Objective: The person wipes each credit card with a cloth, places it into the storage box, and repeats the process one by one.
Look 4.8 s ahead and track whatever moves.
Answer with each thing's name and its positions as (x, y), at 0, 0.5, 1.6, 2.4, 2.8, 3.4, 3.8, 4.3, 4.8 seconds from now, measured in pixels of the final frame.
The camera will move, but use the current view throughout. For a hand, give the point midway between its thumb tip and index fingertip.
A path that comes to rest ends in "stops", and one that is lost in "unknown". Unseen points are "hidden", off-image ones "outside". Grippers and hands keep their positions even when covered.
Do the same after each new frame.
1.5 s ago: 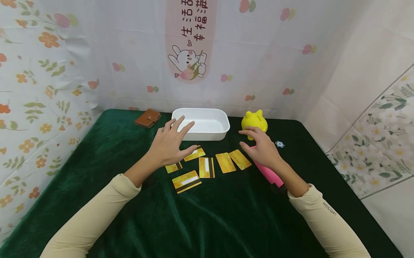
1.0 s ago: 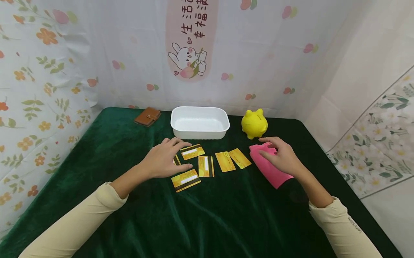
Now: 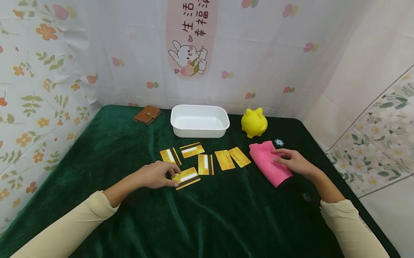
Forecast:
gold credit card: (186, 178) (186, 178) (186, 179) (188, 176) (190, 164) (192, 152) (199, 148) (205, 146) (210, 143)
pink cloth: (270, 164) (266, 163) (266, 162) (264, 161) (263, 161) (265, 161) (270, 156) (266, 150) (254, 145)
left hand: (181, 180) (179, 179) (179, 179) (181, 173) (183, 162) (184, 147) (191, 143) (196, 146) (201, 144)
right hand: (276, 156) (273, 158) (269, 158) (265, 157) (265, 157) (266, 156) (270, 152) (263, 146) (249, 141)

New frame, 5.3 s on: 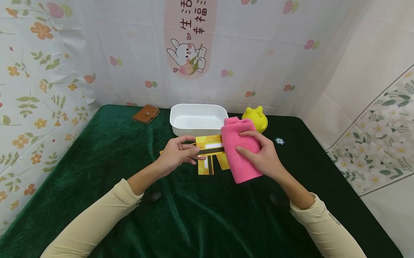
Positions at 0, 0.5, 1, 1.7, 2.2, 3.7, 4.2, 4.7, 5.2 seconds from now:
pink cloth: (242, 150) (242, 149) (240, 148) (232, 149) (226, 148) (230, 155) (243, 154) stops
left hand: (202, 145) (202, 144) (203, 144) (205, 143) (203, 142) (201, 140) (198, 139) (196, 138) (199, 142)
right hand: (242, 142) (242, 143) (238, 144) (231, 146) (224, 145) (230, 152) (243, 150) (247, 149) (247, 149)

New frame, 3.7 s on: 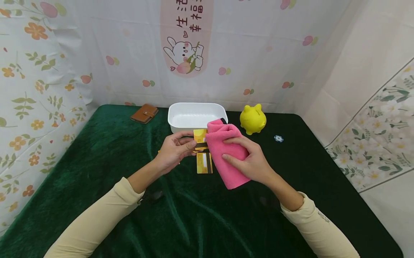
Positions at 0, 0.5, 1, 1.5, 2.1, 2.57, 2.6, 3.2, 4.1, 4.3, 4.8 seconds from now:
gold credit card: (202, 138) (206, 139) (208, 140) (209, 140) (204, 149) (207, 154) (207, 154) (208, 144) stops
pink cloth: (228, 153) (241, 152) (245, 152) (244, 152) (242, 154) (242, 155) (242, 155) (242, 155) (240, 149) (237, 150) (233, 149)
left hand: (198, 139) (196, 138) (194, 137) (196, 141) (197, 144) (197, 146) (197, 146) (198, 145) (201, 146) stops
right hand: (227, 151) (241, 148) (245, 147) (244, 147) (242, 149) (242, 149) (242, 149) (242, 150) (240, 145) (236, 145) (232, 146)

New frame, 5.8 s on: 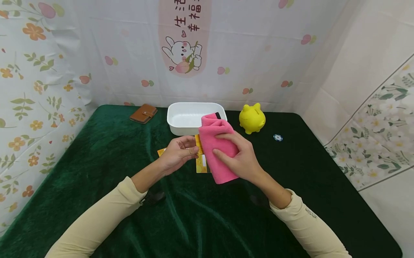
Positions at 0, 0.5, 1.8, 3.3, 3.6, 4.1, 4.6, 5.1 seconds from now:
gold credit card: (198, 145) (195, 141) (186, 120) (181, 115) (180, 115) (179, 114) (177, 120) (189, 123)
pink cloth: (219, 148) (216, 151) (245, 149) (243, 152) (242, 153) stops
left hand: (202, 144) (200, 141) (175, 119) (174, 113) (175, 113) (174, 113) (173, 114) (169, 120)
right hand: (218, 145) (215, 149) (244, 142) (241, 145) stops

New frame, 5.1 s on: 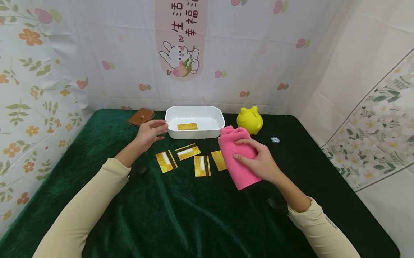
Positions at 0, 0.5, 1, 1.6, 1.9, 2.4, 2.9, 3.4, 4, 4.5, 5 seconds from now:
gold credit card: (166, 161) (166, 161) (166, 161) (166, 161) (166, 161) (167, 162) (167, 162) (166, 162) (168, 163) (167, 164) (176, 157)
left hand: (167, 123) (173, 136) (169, 149) (167, 152) (165, 152) (166, 155) (166, 157) (165, 155) (165, 155) (163, 156) (168, 154)

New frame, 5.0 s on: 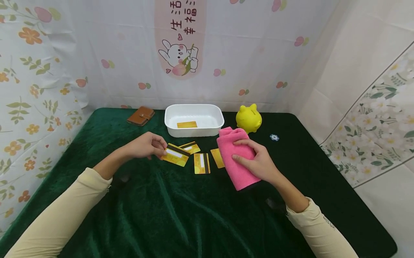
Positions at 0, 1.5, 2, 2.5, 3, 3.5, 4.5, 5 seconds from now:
gold credit card: (175, 155) (201, 142) (203, 143) (205, 143) (204, 143) (201, 144) (194, 139) (198, 133)
pink cloth: (237, 158) (234, 153) (233, 151) (231, 149) (228, 150) (222, 151) (215, 155) (226, 158)
left hand: (168, 152) (191, 143) (194, 143) (195, 143) (197, 144) (198, 145) (194, 138) (187, 135)
right hand: (237, 150) (231, 146) (231, 145) (229, 145) (225, 146) (219, 147) (214, 152) (224, 153)

